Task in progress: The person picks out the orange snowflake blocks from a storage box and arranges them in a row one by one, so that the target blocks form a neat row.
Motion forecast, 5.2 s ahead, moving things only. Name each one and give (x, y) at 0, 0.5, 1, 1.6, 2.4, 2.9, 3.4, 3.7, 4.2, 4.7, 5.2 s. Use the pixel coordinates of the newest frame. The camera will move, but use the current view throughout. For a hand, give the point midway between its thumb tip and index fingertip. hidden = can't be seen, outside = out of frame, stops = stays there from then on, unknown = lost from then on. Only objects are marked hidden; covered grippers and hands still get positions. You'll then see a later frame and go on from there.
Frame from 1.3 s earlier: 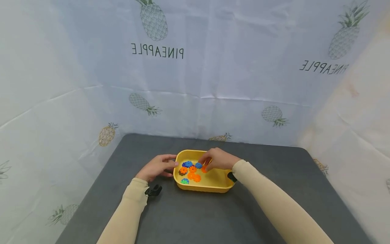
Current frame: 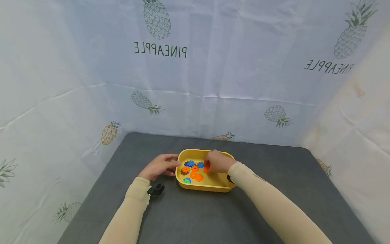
orange snowflake block: (206, 169) (211, 164) (238, 156) (248, 170) stops
right hand: (205, 172) (209, 166) (237, 159) (248, 172) (248, 173) (252, 172) (229, 155) (213, 160) (209, 169) stops

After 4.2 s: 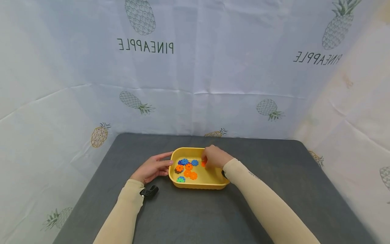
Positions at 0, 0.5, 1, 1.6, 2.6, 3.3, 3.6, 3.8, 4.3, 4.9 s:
orange snowflake block: (204, 163) (204, 164) (202, 164) (217, 155) (251, 164) (250, 167) stops
right hand: (203, 167) (203, 169) (201, 168) (216, 158) (250, 166) (249, 169) stops

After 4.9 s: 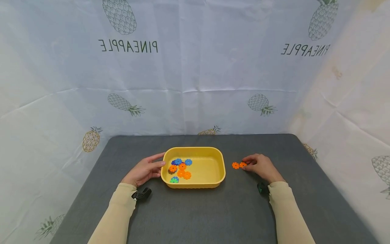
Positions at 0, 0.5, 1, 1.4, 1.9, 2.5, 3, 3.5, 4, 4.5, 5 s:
orange snowflake block: (187, 176) (187, 176) (187, 176) (187, 176) (187, 176) (186, 175) (186, 170) (196, 159) (214, 154) (243, 159) (249, 161)
right hand: (243, 167) (245, 163) (213, 149) (187, 165) (183, 175) (183, 179) (184, 174) (194, 163) (212, 157) (241, 161) (249, 163)

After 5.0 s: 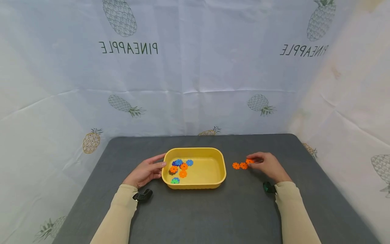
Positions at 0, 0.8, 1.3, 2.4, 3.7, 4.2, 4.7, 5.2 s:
orange snowflake block: (184, 166) (184, 166) (184, 166) (184, 166) (182, 165) (183, 164) (186, 158) (203, 152)
right hand: (249, 163) (251, 166) (250, 166) (228, 152) (179, 169) (180, 168) (183, 162) (201, 154)

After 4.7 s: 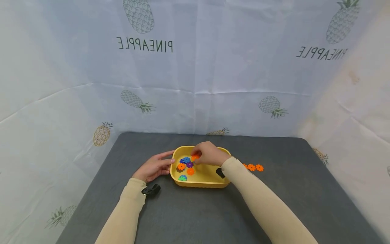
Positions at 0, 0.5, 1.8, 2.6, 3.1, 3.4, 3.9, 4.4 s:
orange snowflake block: (195, 157) (213, 151) (266, 161) (269, 165) (269, 166) stops
right hand: (192, 161) (211, 153) (265, 162) (267, 167) (267, 167) (267, 167) (267, 167) (255, 158)

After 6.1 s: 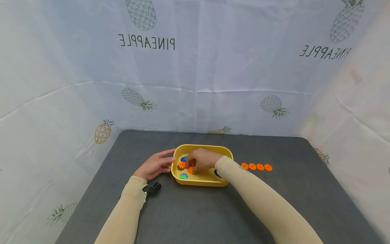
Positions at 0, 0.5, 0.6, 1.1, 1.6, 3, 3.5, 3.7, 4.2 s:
orange snowflake block: (191, 169) (191, 165) (191, 162) (200, 152) (229, 147) (276, 164) (276, 166) stops
right hand: (188, 173) (189, 170) (189, 168) (198, 155) (229, 150) (276, 166) (277, 168) stops

